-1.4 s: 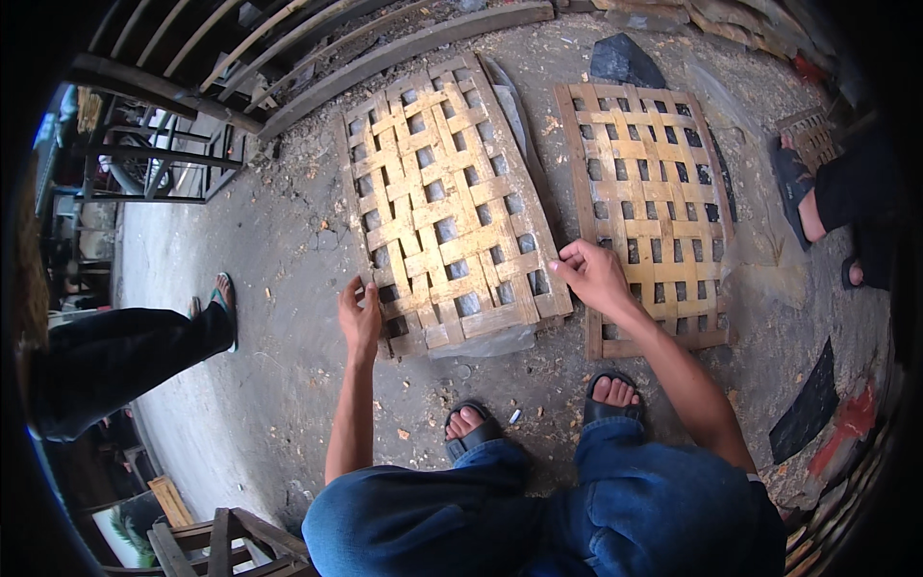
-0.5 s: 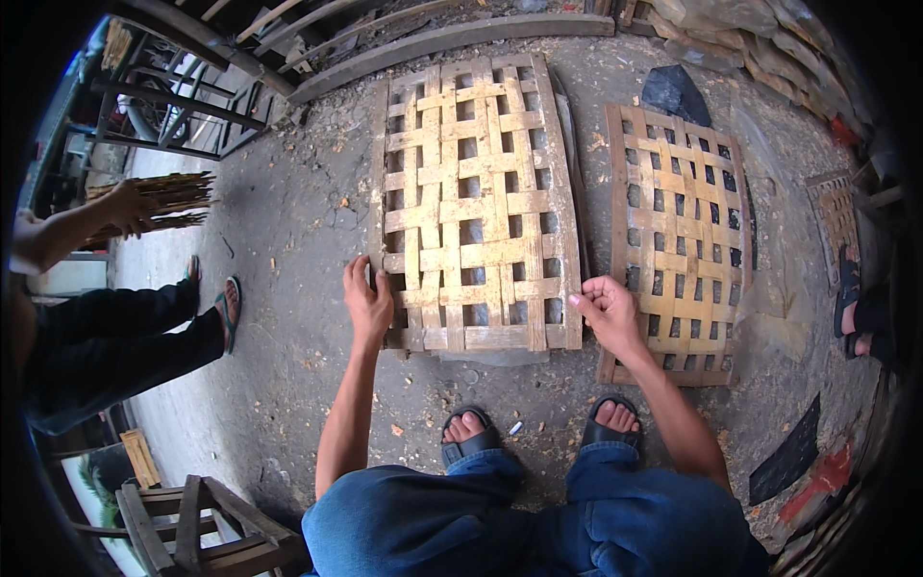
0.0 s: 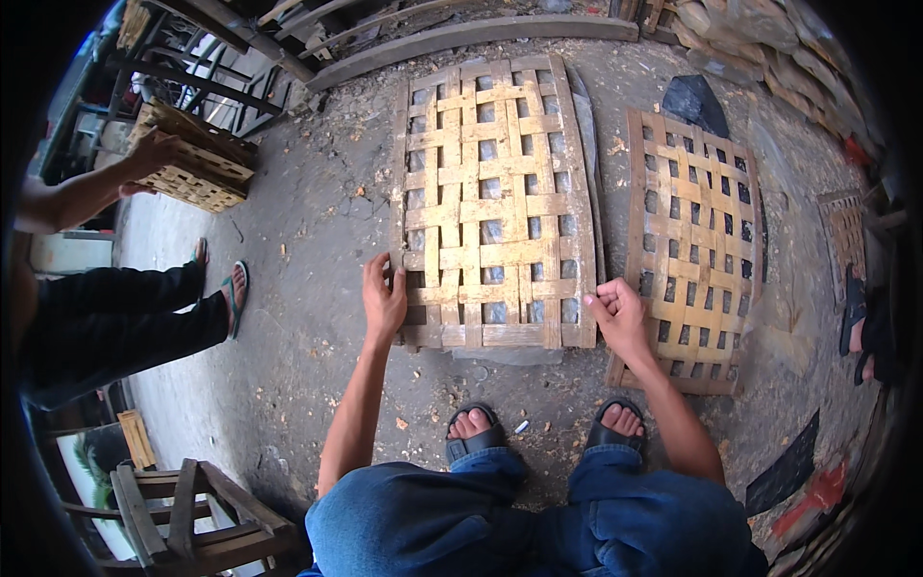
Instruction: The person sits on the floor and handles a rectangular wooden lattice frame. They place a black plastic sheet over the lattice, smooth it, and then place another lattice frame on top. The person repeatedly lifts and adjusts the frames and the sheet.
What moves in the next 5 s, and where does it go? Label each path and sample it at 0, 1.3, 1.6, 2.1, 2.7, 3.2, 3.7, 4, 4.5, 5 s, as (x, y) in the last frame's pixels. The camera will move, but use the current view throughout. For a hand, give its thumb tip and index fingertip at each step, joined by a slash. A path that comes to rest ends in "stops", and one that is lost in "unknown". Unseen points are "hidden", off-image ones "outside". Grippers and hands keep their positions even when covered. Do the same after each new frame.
left hand: (399, 269)/(388, 254) (399, 264)/(391, 253) (388, 262)/(382, 251) (352, 273)/(347, 258) (379, 221)/(380, 212) (441, 142)/(458, 132) (507, 211)/(517, 207) (498, 213)/(506, 211) (517, 205)/(525, 204) (541, 200)/(549, 201)
right hand: (586, 297)/(596, 297) (597, 289)/(611, 260) (585, 288)/(598, 255) (691, 339)/(691, 329) (710, 397)/(711, 390) (702, 415)/(708, 409) (744, 484)/(752, 494) (742, 488)/(748, 495) (741, 507)/(744, 508) (732, 503)/(740, 507)

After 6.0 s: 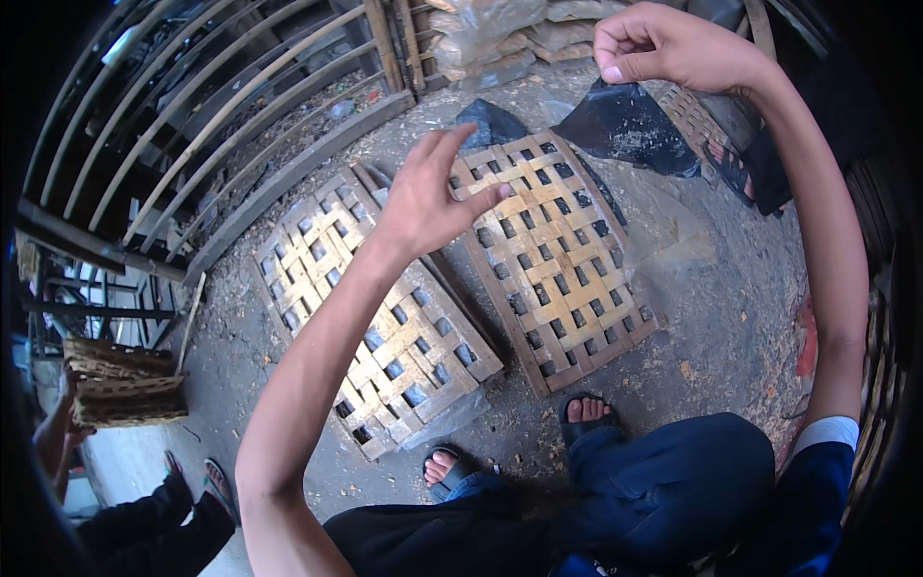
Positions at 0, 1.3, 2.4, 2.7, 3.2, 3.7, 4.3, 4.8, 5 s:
black plastic sheet: (626, 130) (422, 160) (365, 314) (355, 327) (359, 331) (364, 318) (364, 307) stops
left hand: (506, 190)/(467, 125) (321, 168)/(314, 160) (259, 241)/(270, 246) (246, 307)/(256, 311) (270, 387)/(279, 385) (303, 409)/(312, 408) (329, 414)/(330, 415) (334, 412)/(332, 414) (328, 405)/(330, 411)
right hand: (617, 74)/(613, 74) (523, 42)/(523, 37) (413, 208)/(421, 203) (429, 241)/(436, 246) (410, 225)/(416, 227) (380, 200)/(394, 184) (354, 192)/(361, 182) (385, 198)/(394, 189) (386, 201)/(392, 192)

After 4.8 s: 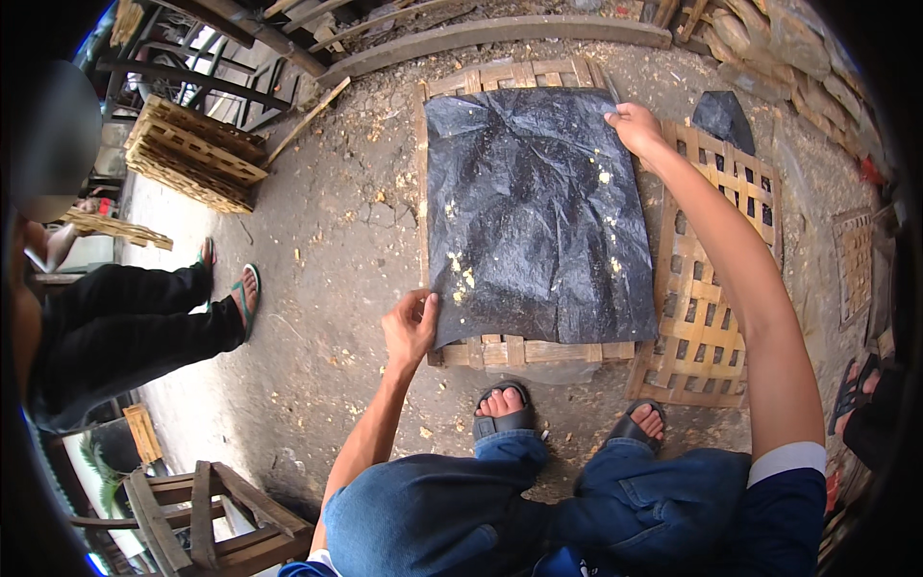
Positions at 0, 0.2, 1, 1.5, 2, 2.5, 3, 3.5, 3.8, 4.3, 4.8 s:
black plastic sheet: (537, 213) (534, 212) (529, 206) (536, 208) (536, 204) (534, 207) (534, 207) (534, 207) (534, 207) (534, 207) (538, 190)
left hand: (432, 294)/(427, 293) (430, 283)/(424, 288) (428, 273)/(421, 272) (439, 281)/(429, 284) (440, 279)/(427, 267) (450, 288)/(440, 259) (474, 276)/(467, 262) (415, 250)/(405, 247) (311, 266)/(298, 263) (445, 272)/(425, 238) (468, 233)/(431, 185)
right hand: (604, 114)/(612, 111) (604, 119)/(610, 113) (605, 97)/(605, 95) (609, 131)/(613, 118) (606, 124)/(614, 104) (669, 227)/(668, 188) (707, 259)/(708, 228) (702, 265)/(701, 248) (702, 247)/(699, 235) (686, 222)/(686, 203) (634, 199)/(635, 179)

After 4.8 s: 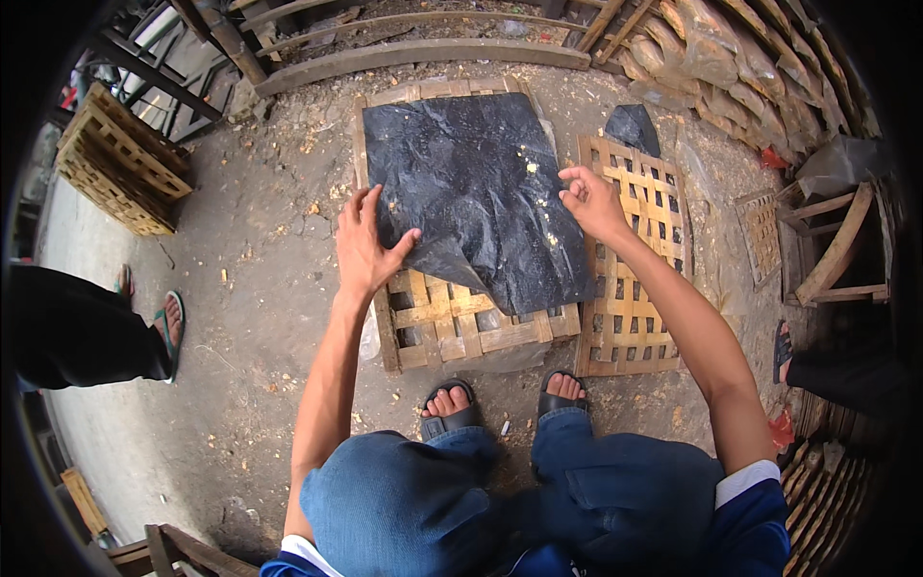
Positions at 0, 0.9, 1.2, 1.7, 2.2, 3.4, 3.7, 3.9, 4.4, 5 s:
black plastic sheet: (476, 193) (470, 211) stops
left hand: (416, 234)/(380, 188) (402, 337)/(408, 319) (400, 338)/(408, 318) (401, 334)/(408, 317) (399, 336)/(406, 319) (400, 333)/(406, 316) (398, 333)/(405, 316) (399, 334)/(406, 317) (402, 335)/(408, 317) (425, 320)/(423, 285)
right hand: (564, 196)/(564, 180) (533, 190)/(554, 142) (541, 190)/(566, 141) (533, 170)/(557, 123) (526, 162)/(538, 115) (553, 249)/(578, 195) (548, 227)/(577, 181) (549, 225)/(557, 210) (548, 221)/(562, 211) (541, 255)/(544, 213)

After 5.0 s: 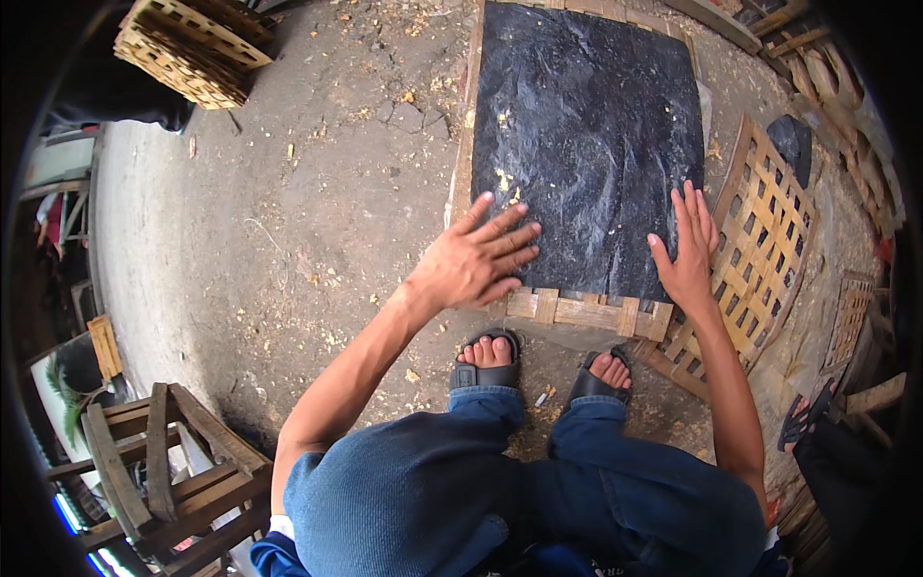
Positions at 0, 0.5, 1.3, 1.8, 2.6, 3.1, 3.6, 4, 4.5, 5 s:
left hand: (505, 260)/(516, 219) (481, 222)/(486, 187) (502, 217)/(502, 206) (344, 171)/(330, 158) (519, 203)/(524, 187) (502, 190)/(512, 179) (345, 180)/(337, 163) (514, 192)/(499, 158) (506, 172)/(497, 163) (346, 171)/(336, 150)
right hand: (657, 236)/(677, 192) (671, 224)/(686, 182) (681, 228)/(691, 190) (717, 221)/(732, 195) (723, 210)/(716, 192) (716, 209)/(707, 199) (723, 209)/(713, 197) (711, 209)/(702, 197) (705, 209)/(695, 197) (721, 213)/(712, 202)

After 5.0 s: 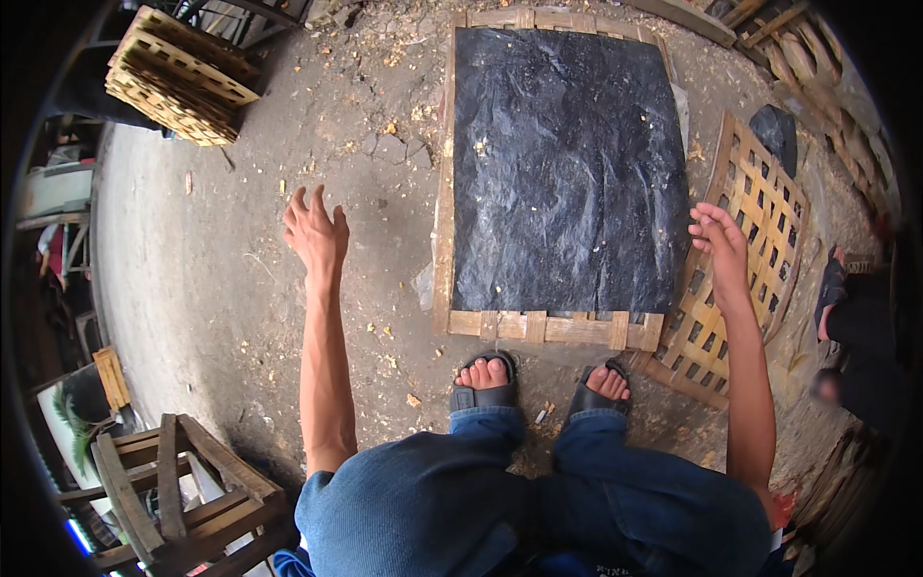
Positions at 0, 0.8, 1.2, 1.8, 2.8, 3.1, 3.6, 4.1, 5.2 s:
black plastic sheet: (568, 170) (568, 170) (568, 170) (568, 170) (568, 170) (568, 170) (568, 170) (589, 170) (580, 173)
left hand: (334, 204)/(322, 184) (481, 152)/(479, 137) (473, 139)/(469, 127) (373, 190)/(347, 173) (523, 217)/(531, 200) (532, 207)/(533, 195) (435, 172)/(434, 171) (472, 227)/(451, 181) (488, 288)/(492, 269)
right hand: (706, 215)/(696, 205) (671, 225)/(678, 211) (668, 228)/(674, 214) (663, 239)/(666, 222) (689, 227)/(688, 218) (691, 229)/(690, 221) (692, 231)/(691, 222) (670, 235)/(693, 210) (651, 245)/(684, 204)

